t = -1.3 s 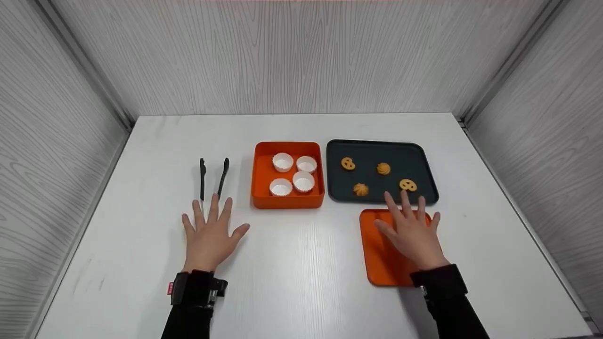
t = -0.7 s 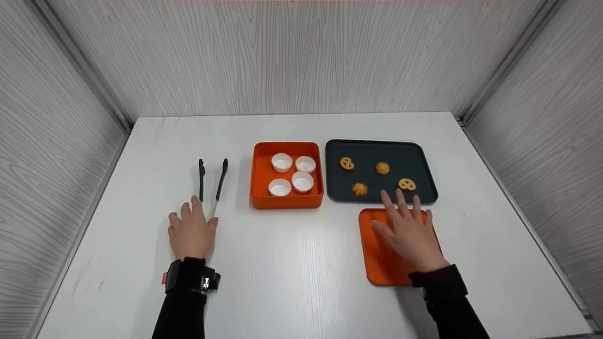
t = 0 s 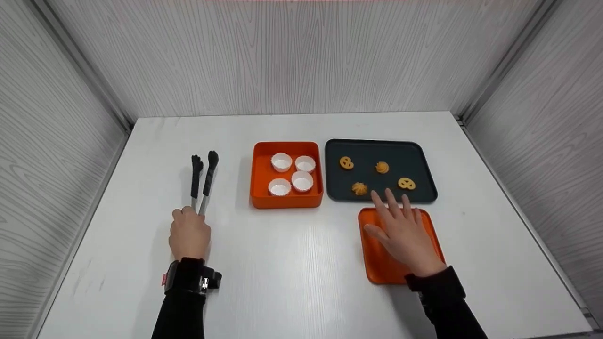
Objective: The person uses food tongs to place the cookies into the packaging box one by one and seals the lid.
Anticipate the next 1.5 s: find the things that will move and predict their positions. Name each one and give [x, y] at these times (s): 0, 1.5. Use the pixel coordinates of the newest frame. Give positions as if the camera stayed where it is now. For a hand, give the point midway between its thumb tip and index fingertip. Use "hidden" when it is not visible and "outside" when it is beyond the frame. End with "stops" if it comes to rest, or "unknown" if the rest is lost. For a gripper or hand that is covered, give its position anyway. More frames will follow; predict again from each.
black-tipped food tongs: [201, 191] [343, 185]
left hand: [195, 213] [332, 212]
right hand: [365, 206] [334, 199]

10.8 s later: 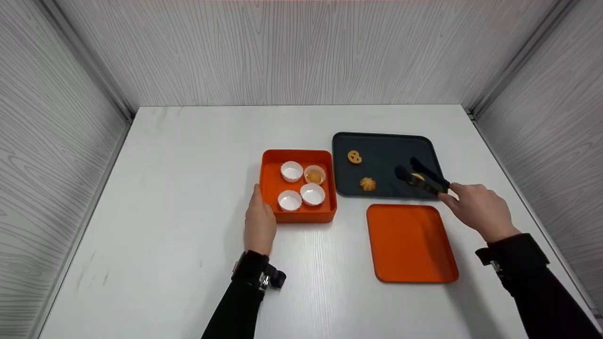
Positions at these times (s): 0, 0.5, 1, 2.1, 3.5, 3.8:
black-tipped food tongs: [430, 182] [452, 194] [450, 193] [439, 185] [420, 174] [399, 167]
pretzel-shaped cookie: [416, 177] [416, 177] [416, 177] [416, 174] [396, 161] [374, 154]
right hand: [442, 195] [461, 204] [459, 204] [449, 198] [434, 190] [412, 182]

